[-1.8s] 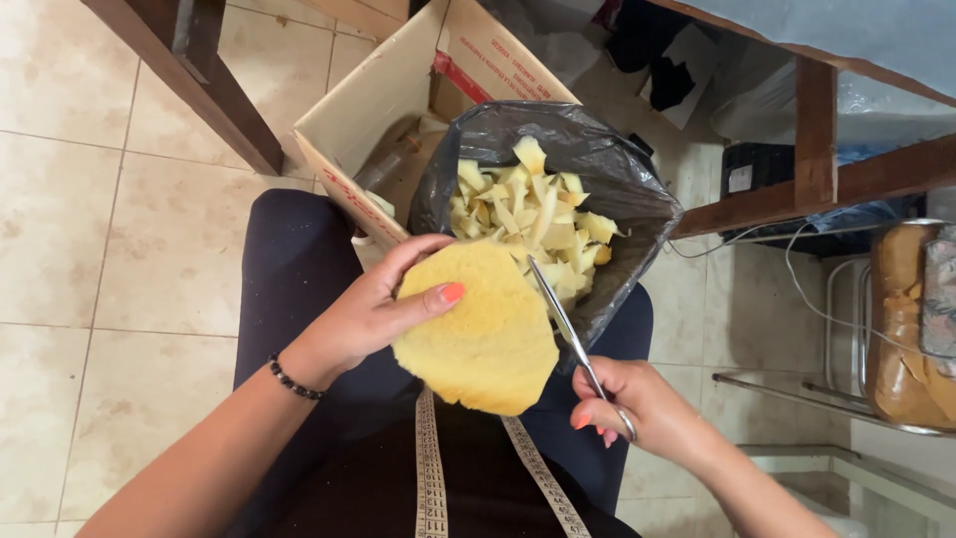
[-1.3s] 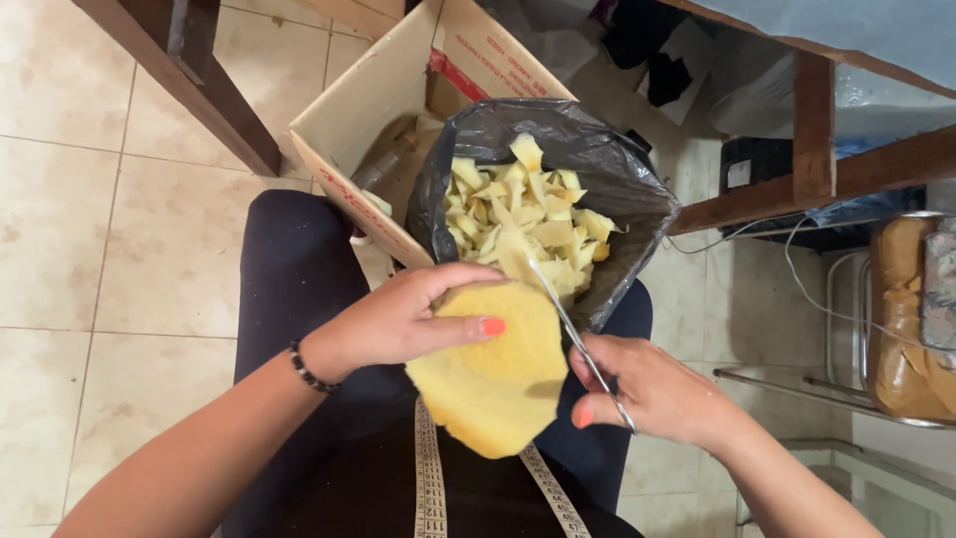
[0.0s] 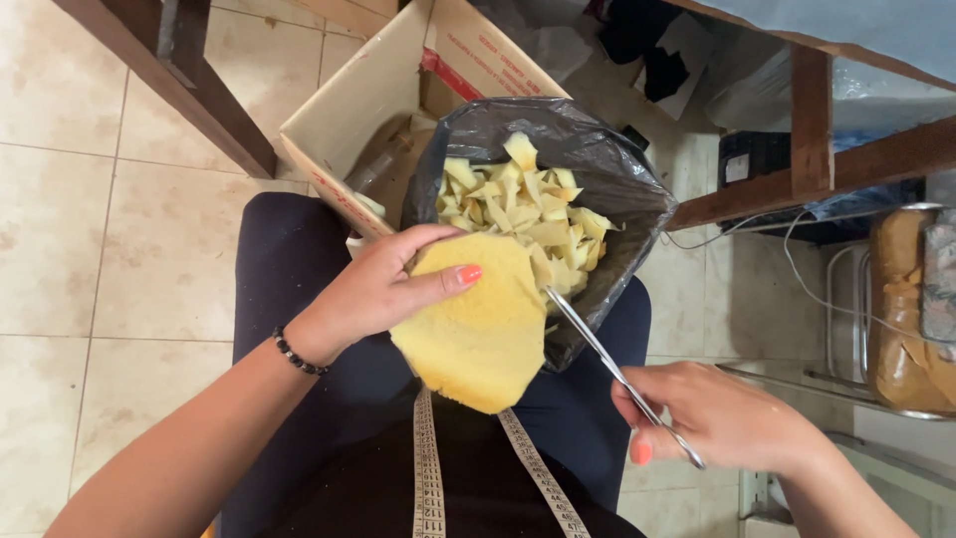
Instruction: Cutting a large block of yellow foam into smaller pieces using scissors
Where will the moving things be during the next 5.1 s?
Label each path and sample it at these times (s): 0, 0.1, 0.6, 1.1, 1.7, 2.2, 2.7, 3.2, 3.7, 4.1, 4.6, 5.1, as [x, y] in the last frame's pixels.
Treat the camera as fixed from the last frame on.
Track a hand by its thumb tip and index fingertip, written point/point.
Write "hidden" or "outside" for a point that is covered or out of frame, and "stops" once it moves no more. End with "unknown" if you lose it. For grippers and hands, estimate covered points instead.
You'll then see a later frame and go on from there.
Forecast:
round yellow foam piece: [472, 323] [478, 332] [471, 345] [489, 351] [481, 351] [491, 350] [487, 350] [496, 352] [498, 367] [491, 362] [533, 297] [489, 367]
metal scissors: [615, 372] [606, 365] [596, 358] [569, 333] [605, 355] [572, 337] [596, 347] [578, 332] [585, 344] [575, 335] [655, 320] [599, 318]
left hand: [470, 276]/[469, 236] [478, 283]/[480, 243] [474, 289]/[478, 259] [497, 291]/[494, 263] [484, 309]/[494, 266] [506, 300]/[513, 270] [493, 294]/[495, 252] [494, 293]/[491, 270] [531, 312]/[531, 298] [527, 302]/[522, 290] [522, 362]/[545, 332] [471, 387]/[413, 183]
right hand: [632, 447]/[648, 428] [614, 427]/[641, 421] [619, 422]/[620, 408] [558, 392]/[593, 381] [614, 419]/[609, 396] [562, 402]/[597, 389] [593, 429]/[614, 375] [567, 397]/[605, 383] [572, 425]/[595, 360] [564, 400]/[599, 388] [675, 410]/[594, 373] [547, 386]/[532, 339]

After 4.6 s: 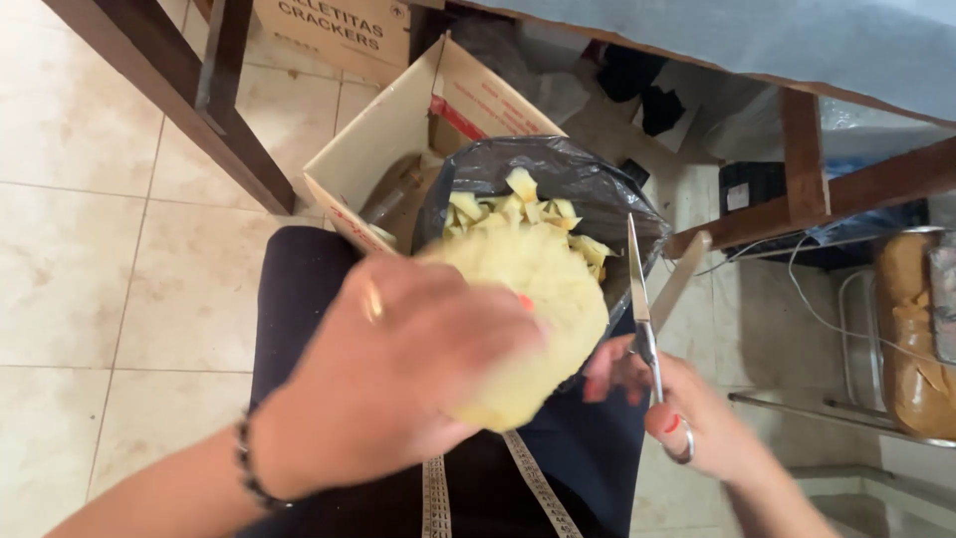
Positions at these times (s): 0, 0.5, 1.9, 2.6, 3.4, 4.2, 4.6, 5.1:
round yellow foam piece: [526, 306] [490, 379] [441, 332] [442, 320] [444, 317] [457, 332] [451, 322] [458, 330]
metal scissors: [647, 332] [595, 333] [548, 392] [542, 364] [533, 368] [541, 349] [551, 353] [553, 379]
left hand: [518, 366]/[537, 337] [473, 395]/[418, 209] [412, 317]/[428, 271] [415, 308]/[417, 271] [408, 307]/[413, 273] [441, 355]/[414, 312] [425, 338]/[400, 302] [427, 350]/[417, 299]
right hand: [665, 414]/[593, 387] [547, 398]/[533, 354] [538, 470]/[548, 430] [520, 432]/[559, 430] [505, 424]/[547, 425] [512, 425]/[575, 389] [528, 413]/[573, 407] [557, 441]/[540, 415]

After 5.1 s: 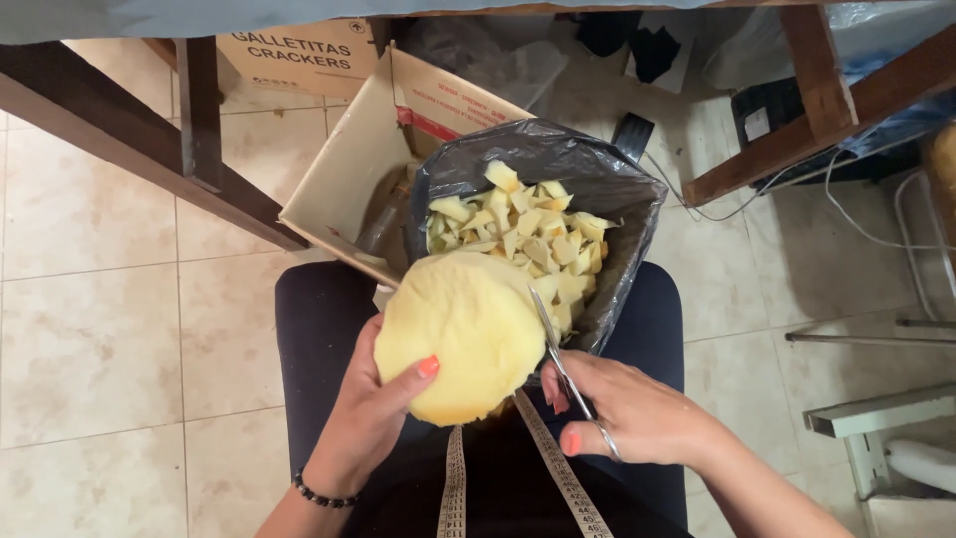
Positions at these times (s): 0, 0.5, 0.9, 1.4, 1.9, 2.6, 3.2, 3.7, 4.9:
round yellow foam piece: [460, 338] [456, 330] [463, 359] [445, 329] [459, 343] [428, 318] [525, 275] [487, 337] [441, 340]
metal scissors: [563, 371] [555, 364] [552, 375] [547, 356] [560, 366] [579, 330] [651, 267] [608, 273] [581, 336]
left hand: [430, 365]/[417, 314] [422, 351]/[410, 309] [435, 381]/[426, 307] [412, 348]/[402, 275] [435, 375]/[418, 293] [406, 344]/[374, 277] [444, 309]/[494, 297] [460, 368]/[450, 264] [432, 350]/[420, 276]
right hand: [569, 438]/[561, 407] [531, 422]/[567, 423] [556, 431]/[560, 420] [532, 405]/[559, 418] [537, 452]/[585, 386] [566, 395]/[603, 389] [599, 310]/[618, 329] [567, 335]/[607, 346] [565, 403]/[608, 400]

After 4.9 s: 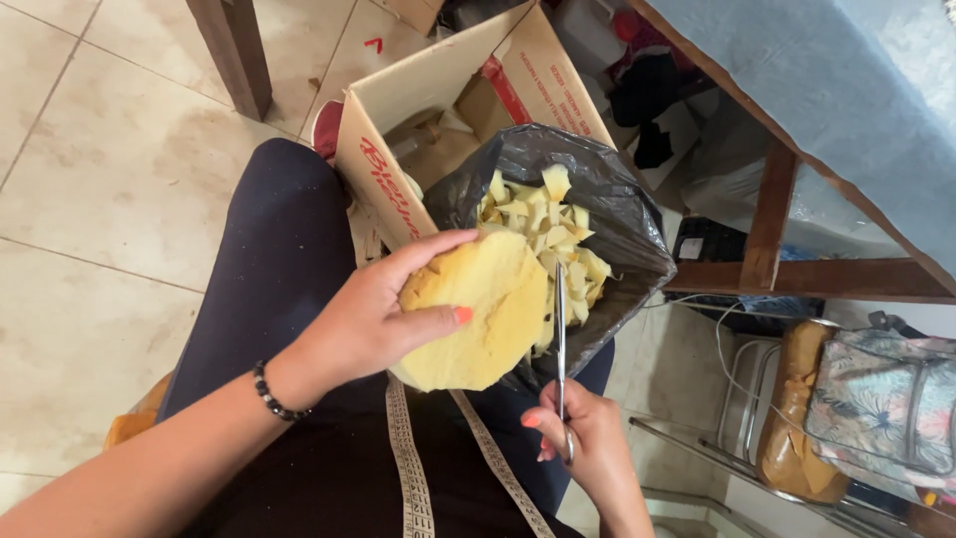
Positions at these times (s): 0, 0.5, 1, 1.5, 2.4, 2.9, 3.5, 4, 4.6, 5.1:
round yellow foam piece: [474, 311] [493, 328] [484, 319] [491, 344] [481, 350] [458, 312] [565, 290] [573, 313] [511, 342] [501, 331]
metal scissors: [562, 362] [563, 386] [558, 368] [566, 403] [549, 397] [555, 377] [641, 394] [661, 370] [585, 399] [536, 382]
left hand: [467, 317]/[476, 239] [465, 338]/[492, 255] [466, 321]/[486, 245] [465, 351]/[498, 278] [448, 353]/[480, 283] [436, 313]/[463, 240] [501, 289]/[559, 311] [487, 341]/[572, 264] [491, 370]/[479, 249] [485, 341]/[475, 236]
right hand: [525, 415]/[555, 427] [538, 473]/[532, 398] [523, 423]/[556, 433] [561, 478]/[530, 430] [527, 465]/[539, 440] [516, 439]/[544, 449] [666, 463]/[556, 422] [579, 366]/[585, 338] [542, 455]/[562, 411] [501, 439]/[534, 433]

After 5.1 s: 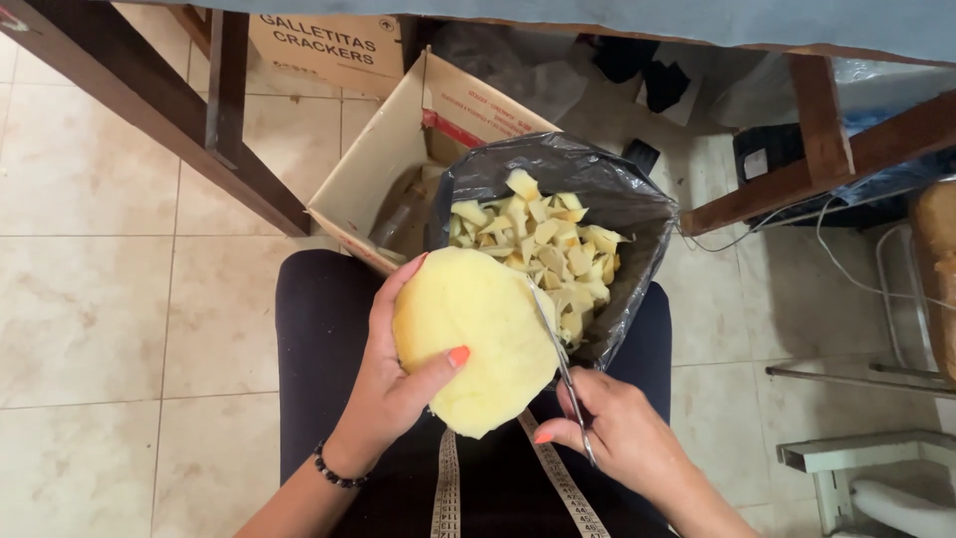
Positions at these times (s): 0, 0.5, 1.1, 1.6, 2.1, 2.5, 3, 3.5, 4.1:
round yellow foam piece: [475, 339] [463, 322] [472, 324] [460, 326] [480, 340] [460, 343] [482, 366] [471, 368] [494, 382]
metal scissors: [563, 369] [577, 366] [558, 371] [584, 373] [561, 357] [579, 368] [548, 365] [572, 358] [573, 350]
left hand: [460, 353]/[423, 267] [440, 333]/[414, 249] [453, 334]/[426, 250] [444, 340]/[418, 251] [463, 348]/[447, 261] [449, 350]/[435, 260] [470, 365]/[479, 284] [464, 344]/[475, 285] [498, 360]/[521, 304]
right hand: [541, 435]/[583, 418] [596, 419]/[582, 424] [536, 425]/[566, 424] [570, 436]/[590, 398] [537, 417]/[573, 413] [570, 437]/[597, 395] [542, 438]/[582, 405] [574, 427]/[608, 409] [558, 419]/[602, 377]

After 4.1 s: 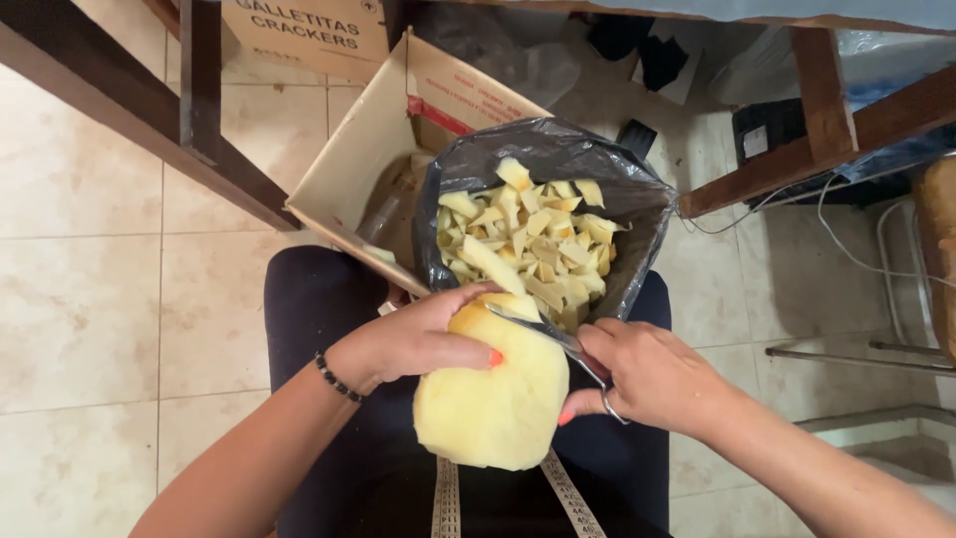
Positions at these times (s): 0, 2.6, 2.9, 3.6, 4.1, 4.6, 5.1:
round yellow foam piece: [491, 386] hidden [514, 380] [438, 363] [450, 376] [428, 371] [446, 380]
metal scissors: [572, 347] hidden [584, 334] [566, 381] [554, 368] [569, 369] [552, 397]

